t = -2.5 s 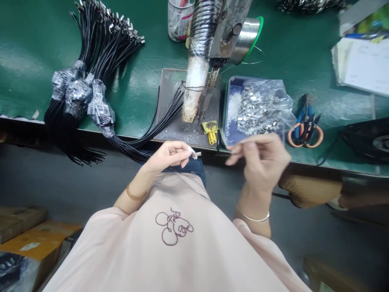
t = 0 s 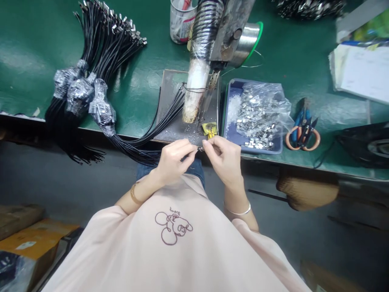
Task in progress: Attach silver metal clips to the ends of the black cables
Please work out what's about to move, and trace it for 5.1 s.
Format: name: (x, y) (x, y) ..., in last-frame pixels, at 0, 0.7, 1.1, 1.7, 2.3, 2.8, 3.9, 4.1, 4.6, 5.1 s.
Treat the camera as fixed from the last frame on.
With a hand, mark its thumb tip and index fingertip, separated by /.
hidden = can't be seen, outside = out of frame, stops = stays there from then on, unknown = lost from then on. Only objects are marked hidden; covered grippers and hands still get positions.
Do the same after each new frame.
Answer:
thin solder wire: (218, 109) (213, 109) (214, 106) (212, 105) (214, 106) (215, 104) (220, 107) (220, 106) (254, 96) (249, 93)
black cable: (184, 155) (182, 144) (182, 141) (182, 140) (182, 141) (187, 162) hidden hidden hidden hidden
silver metal clip: (201, 148) (199, 139) (198, 134) (197, 133) (196, 135) (201, 162) hidden hidden hidden hidden
left hand: (196, 151)/(196, 158) (199, 141)/(197, 144) (198, 135)/(194, 141) (196, 134)/(194, 139) (194, 136)/(194, 141) (199, 164)/(198, 164) (160, 126)/(158, 123) (165, 124)/(160, 121) (163, 122)/(161, 127) (169, 126)/(168, 120)
right hand: (204, 141)/(209, 155) (203, 144)/(201, 149) (203, 140)/(201, 144) (202, 138)/(200, 141) (200, 140)/(200, 145) (212, 140)/(212, 142) (222, 137)/(221, 140) (226, 136)/(226, 139) (263, 132)/(266, 136) (245, 135)/(247, 138)

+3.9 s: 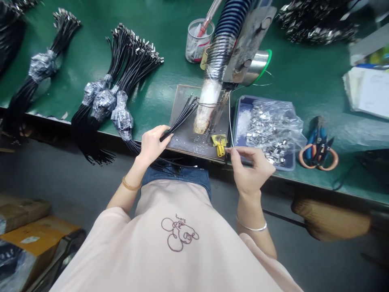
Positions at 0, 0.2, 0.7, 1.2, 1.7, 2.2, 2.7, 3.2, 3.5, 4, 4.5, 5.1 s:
thin solder wire: (230, 120) (231, 120) (265, 112) (261, 109) (261, 110) (261, 111) (259, 111) (228, 116) (224, 118) (221, 121) stops
black cable: hidden hidden hidden (178, 127) (157, 107) (198, 164) (190, 152) (191, 155) (191, 156) (193, 156) (195, 162) (193, 160)
silver metal clip: hidden hidden hidden hidden hidden hidden (263, 152) (220, 148) (211, 148) (209, 153) stops
left hand: (171, 134)/(170, 131) (176, 132)/(171, 130) (175, 130)/(172, 135) (180, 135)/(179, 129) (160, 118)/(164, 122) (212, 169)/(209, 172) (209, 152)/(202, 151) (213, 153)/(203, 161) (214, 154)/(203, 163) (212, 155)/(207, 159) (207, 157)/(207, 163) (212, 159)/(206, 162)
right hand: (232, 149)/(231, 152) (236, 148)/(236, 151) (275, 148)/(278, 151) (256, 149)/(258, 152) (263, 153)/(266, 155) (258, 155)/(263, 156) (264, 154)/(268, 154) (224, 151)/(223, 155) (219, 150)/(216, 154) (211, 154)/(209, 156) (213, 157)/(207, 160) (210, 156)/(211, 160)

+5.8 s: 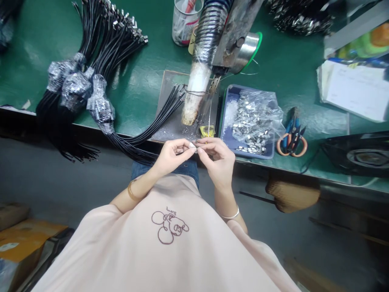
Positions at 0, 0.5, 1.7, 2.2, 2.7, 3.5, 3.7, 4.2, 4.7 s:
black cable: (181, 150) (182, 146) (181, 139) (182, 136) (181, 137) (181, 137) (181, 137) (181, 138) (181, 140)
silver metal clip: (196, 147) (197, 146) (196, 138) stops
left hand: (204, 152)/(194, 153) (200, 148)/(193, 148) (201, 138)/(194, 141) (203, 134)/(194, 137) (198, 139)/(193, 139) (196, 138)/(193, 138) (196, 140)/(192, 140) stops
right hand: (198, 148)/(196, 151) (210, 150)/(206, 149) (201, 144)/(199, 150) stops

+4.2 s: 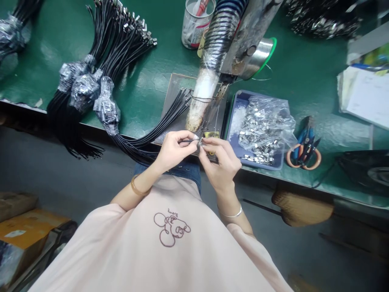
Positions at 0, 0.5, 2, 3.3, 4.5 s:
thin solder wire: (218, 115) (216, 116) (218, 114) (245, 106) (222, 116)
silver metal clip: hidden hidden hidden (233, 140) (204, 147)
left hand: (198, 144)/(197, 145) (200, 145)/(197, 147) (198, 145)/(195, 146) (198, 159)/(190, 159) (196, 150)/(192, 159)
right hand: (202, 147)/(201, 152) (203, 149)/(201, 154) (201, 147)/(200, 153) (229, 140)/(232, 143) (205, 145)/(202, 155)

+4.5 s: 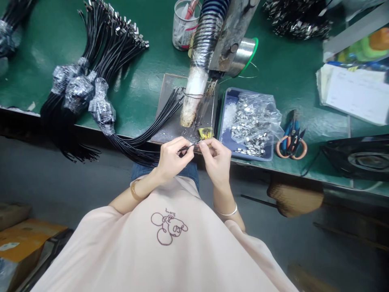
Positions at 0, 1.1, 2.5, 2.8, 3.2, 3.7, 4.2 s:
thin solder wire: (213, 112) (212, 111) (212, 111) (210, 110) (213, 110) (214, 111) (255, 120)
black cable: (184, 150) (179, 142) (179, 143) (180, 142) (180, 142) (180, 146) (177, 169)
silver metal clip: (199, 143) (194, 140) (194, 139) (194, 136) (194, 138) (194, 142) hidden
left hand: (191, 146)/(188, 155) (196, 140)/(190, 145) (191, 141)/(192, 144) (189, 138)/(192, 141) (189, 138)/(191, 142) (189, 143)/(190, 147) (184, 170)/(184, 171)
right hand: (199, 141)/(197, 151) (198, 145)/(194, 148) (198, 144)/(194, 148) (197, 141)/(193, 144) (197, 143)/(195, 148) (198, 147)/(197, 152) (263, 146)/(267, 145)

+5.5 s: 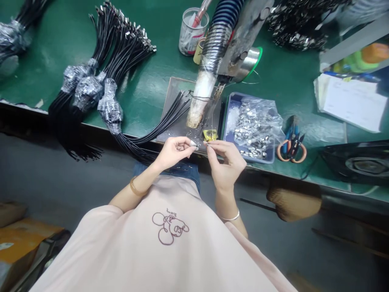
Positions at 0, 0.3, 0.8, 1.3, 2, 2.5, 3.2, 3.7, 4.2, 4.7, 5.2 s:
thin solder wire: (212, 118) (220, 115) (213, 117) (212, 116) (208, 117) (205, 118) (209, 121) (207, 122) (206, 119) (208, 120) (209, 119)
black cable: (182, 148) (182, 147) (187, 156) (182, 149) (182, 152) (182, 151) (183, 150) (182, 152) (183, 150) (187, 155) (184, 146)
silver metal clip: (205, 143) (199, 144) (195, 152) (197, 146) (197, 148) (196, 148) (198, 152) (198, 153) (199, 149) (201, 149) (199, 144)
left hand: (200, 150)/(194, 150) (199, 149)/(194, 151) (192, 157)/(191, 163) (202, 150)/(193, 152) (203, 150)/(193, 156) (200, 146)/(193, 154) (205, 151)/(194, 158) (203, 155)/(195, 158) (203, 153)/(195, 155) (200, 149)/(196, 154) (205, 146)/(197, 148)
right hand: (209, 146)/(206, 149) (199, 146)/(198, 147) (198, 154)/(195, 158) (198, 148)/(197, 149) (200, 149)/(198, 152) (199, 148)/(196, 150) (200, 152)/(198, 152) (202, 149)/(201, 155) (199, 150)/(197, 151) (209, 149)/(206, 152) (211, 150)/(207, 149)

